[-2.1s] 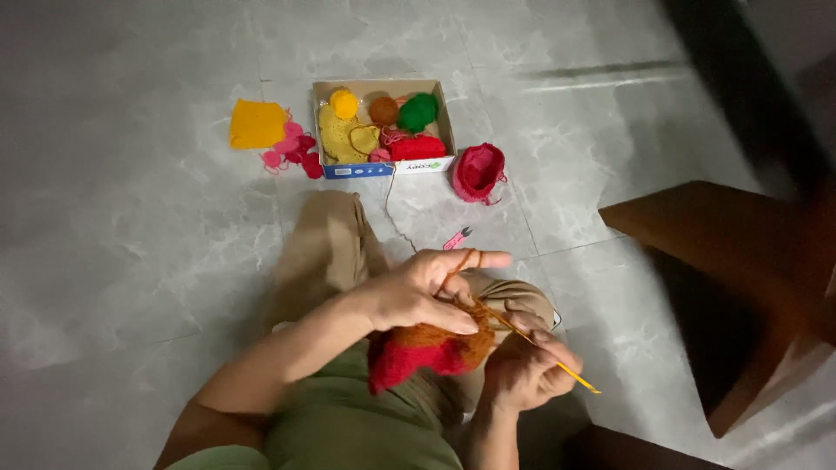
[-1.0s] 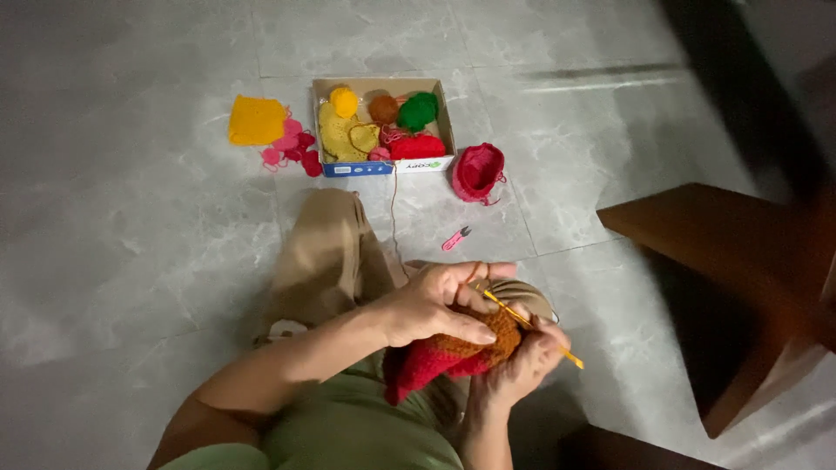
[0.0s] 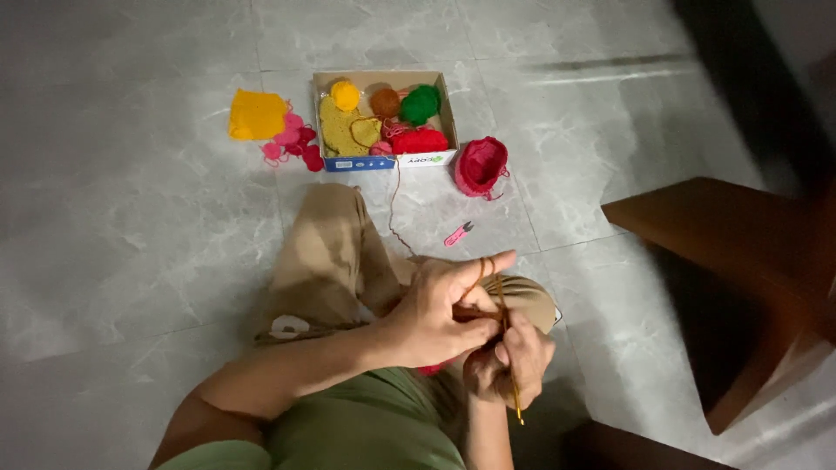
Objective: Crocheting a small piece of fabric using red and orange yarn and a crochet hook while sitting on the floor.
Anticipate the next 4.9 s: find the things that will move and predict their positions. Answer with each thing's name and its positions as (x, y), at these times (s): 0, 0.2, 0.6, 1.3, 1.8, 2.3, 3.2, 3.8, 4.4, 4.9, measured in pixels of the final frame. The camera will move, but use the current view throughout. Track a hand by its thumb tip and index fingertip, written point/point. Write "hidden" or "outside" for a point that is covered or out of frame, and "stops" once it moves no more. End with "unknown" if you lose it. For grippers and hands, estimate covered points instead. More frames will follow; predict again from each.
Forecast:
red and orange crocheted piece: (441, 363) (454, 350) (447, 347) (431, 358) (430, 340) (444, 351) (440, 362) (450, 346) (453, 346) (468, 343)
gold crochet hook: (509, 350) (517, 345) (564, 366) (508, 333) (557, 346) (522, 338) (522, 336) (552, 333) (556, 344) (525, 369)
left hand: (485, 320)/(511, 254) (491, 326)/(506, 256) (470, 327)/(466, 311) (486, 333)/(497, 229) (472, 322)/(503, 254) (481, 335)/(498, 235) (493, 336)/(493, 234) (467, 324)/(503, 255) (464, 322)/(501, 262) (458, 303)/(495, 248)
right hand: (505, 344)/(508, 326) (521, 359)/(521, 341) (583, 382)/(571, 364) (506, 343)/(513, 332) (572, 352)/(562, 342) (527, 356)/(527, 339) (521, 340)/(527, 329) (575, 336)/(560, 327) (572, 350)/(558, 340) (518, 368)/(505, 354)

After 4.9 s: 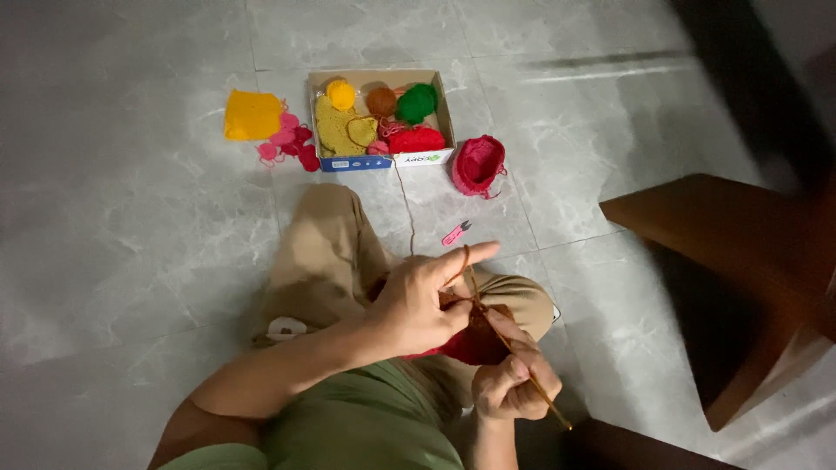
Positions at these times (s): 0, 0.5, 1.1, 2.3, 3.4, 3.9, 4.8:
red and orange crocheted piece: (468, 342) (449, 354) (441, 341) (437, 341) (430, 347) (455, 346) (466, 348)
gold crochet hook: (525, 368) (510, 344) (555, 352) (558, 356) (564, 350) (525, 339) (561, 357)
left hand: (458, 301)/(495, 246) (488, 318)/(500, 230) (470, 315)/(501, 252) (472, 323)/(503, 235) (469, 330)/(513, 271) (482, 330)/(500, 245) (475, 319)/(508, 260)
right hand: (519, 367)/(505, 353) (509, 344)/(516, 330) (575, 364)/(567, 354) (577, 365)/(569, 353) (592, 360)/(580, 346) (526, 338)/(525, 323) (580, 363)/(567, 350)

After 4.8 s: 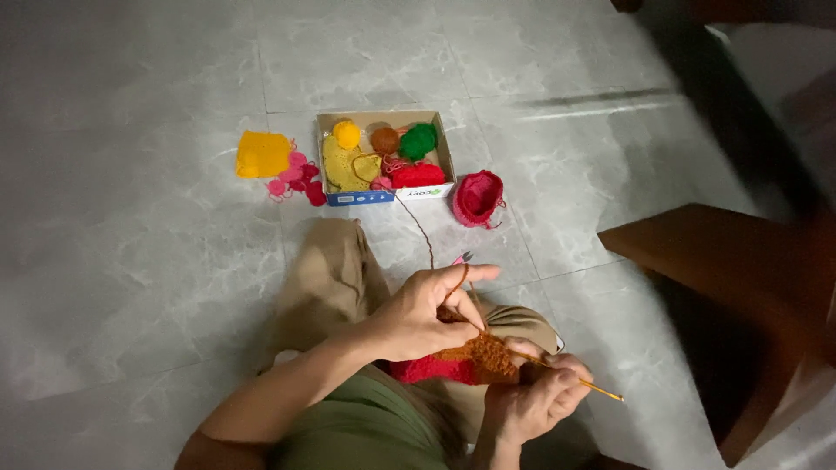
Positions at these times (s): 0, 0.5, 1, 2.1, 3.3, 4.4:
red and orange crocheted piece: (460, 362) (459, 361) (472, 348) (432, 354) (437, 353) (432, 359)
gold crochet hook: (554, 369) (554, 369) (533, 375) (549, 371) (559, 374) (547, 353)
left hand: (468, 333)/(498, 275) (468, 331)/(494, 282) (467, 311)/(494, 282) (473, 340)/(493, 275) (475, 333)/(498, 269) (481, 346)/(501, 265)
right hand: (572, 375)/(560, 362) (570, 373)/(556, 364) (531, 366)/(520, 362) (567, 380)/(556, 370) (577, 385)/(568, 371) (573, 364)/(561, 352)

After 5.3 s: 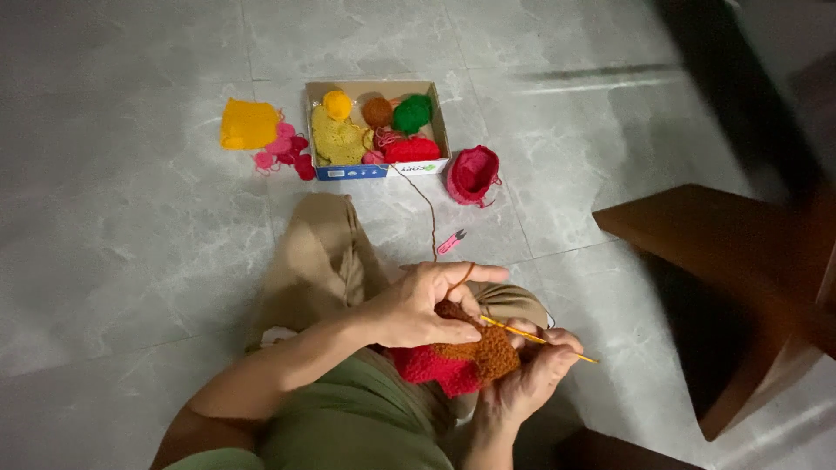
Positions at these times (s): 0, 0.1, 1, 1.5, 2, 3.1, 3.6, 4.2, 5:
red and orange crocheted piece: (455, 356) (454, 358) (444, 352) (441, 341) (447, 355) (438, 347) (439, 349) (446, 330) (514, 366)
gold crochet hook: (538, 339) (543, 343) (498, 337) (551, 369) (510, 342) (545, 358) (517, 330) (511, 304) (575, 332)
left hand: (472, 339)/(505, 279) (469, 338)/(504, 281) (481, 332)/(495, 244) (476, 324)/(499, 265) (485, 335)/(496, 243) (468, 332)/(502, 256) (479, 336)/(507, 271) (455, 302)/(444, 306) (544, 325)/(525, 322)
right hand: (567, 353)/(551, 340) (574, 354)/(555, 342) (498, 343)/(502, 338) (565, 377)/(556, 366) (510, 360)/(514, 348) (559, 375)/(551, 359) (531, 336)/(529, 328) (470, 310)/(470, 293) (545, 401)/(550, 400)

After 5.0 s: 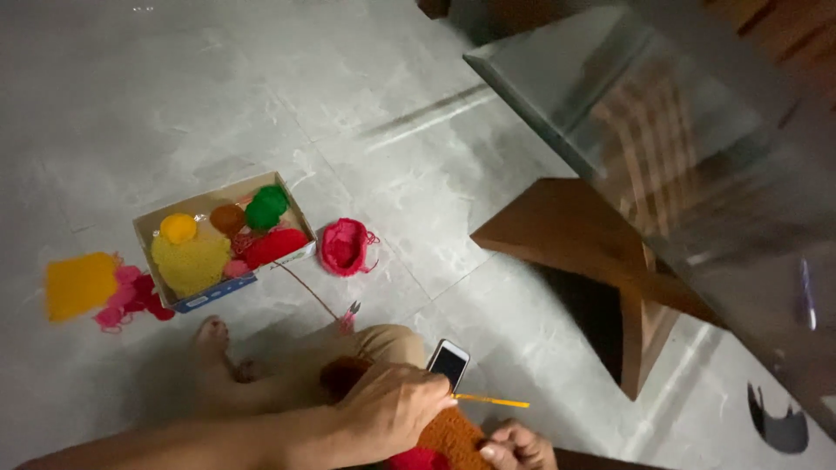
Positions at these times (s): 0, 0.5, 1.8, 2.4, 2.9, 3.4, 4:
red and orange crocheted piece: (441, 441) (456, 406) (484, 433) (480, 417) (493, 438) (490, 430) (492, 429)
gold crochet hook: (481, 399) (503, 358) (565, 403) (545, 436) (578, 413) (583, 417) (579, 423)
left hand: (449, 403)/(429, 408) (474, 350)/(451, 364) (504, 361)/(530, 350) (510, 412)/(514, 305) (493, 409)/(529, 337) (493, 400)/(525, 344) (490, 396)/(523, 340)
right hand: (487, 451)/(492, 448) (500, 405)/(504, 404) (556, 399)/(543, 392) (539, 415)/(535, 407) (579, 411)/(563, 402) (576, 413)/(562, 409) (565, 417)/(552, 408)

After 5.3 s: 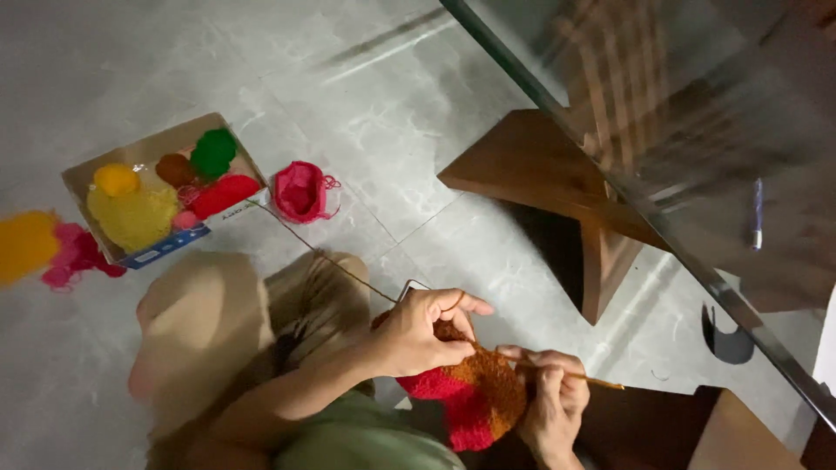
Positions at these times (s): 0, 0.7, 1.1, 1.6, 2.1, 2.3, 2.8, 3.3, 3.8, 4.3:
red and orange crocheted piece: (468, 386) (444, 375) (461, 376) (463, 385) (422, 408) (425, 409) (456, 382) (454, 406) (433, 403) (420, 401)
gold crochet hook: (559, 372) (544, 369) (526, 355) (505, 352) (541, 370) (547, 361) (544, 366) (535, 370) (503, 355) (519, 369)
left hand: (465, 349)/(488, 316) (461, 345)/(480, 297) (482, 352)/(499, 292) (477, 351)/(480, 268) (449, 389)/(482, 313) (437, 388)/(470, 335) (467, 364)/(476, 283) (477, 374)/(490, 302) (469, 368)/(454, 279) (440, 375)/(463, 293)
right hand: (548, 365)/(536, 363) (539, 360)/(528, 358) (531, 355)/(519, 345) (495, 343)/(494, 334) (524, 362)/(517, 353) (550, 359)/(532, 360) (533, 355)/(522, 347) (526, 360)/(513, 351) (492, 356)/(487, 344) (509, 369)/(506, 357)

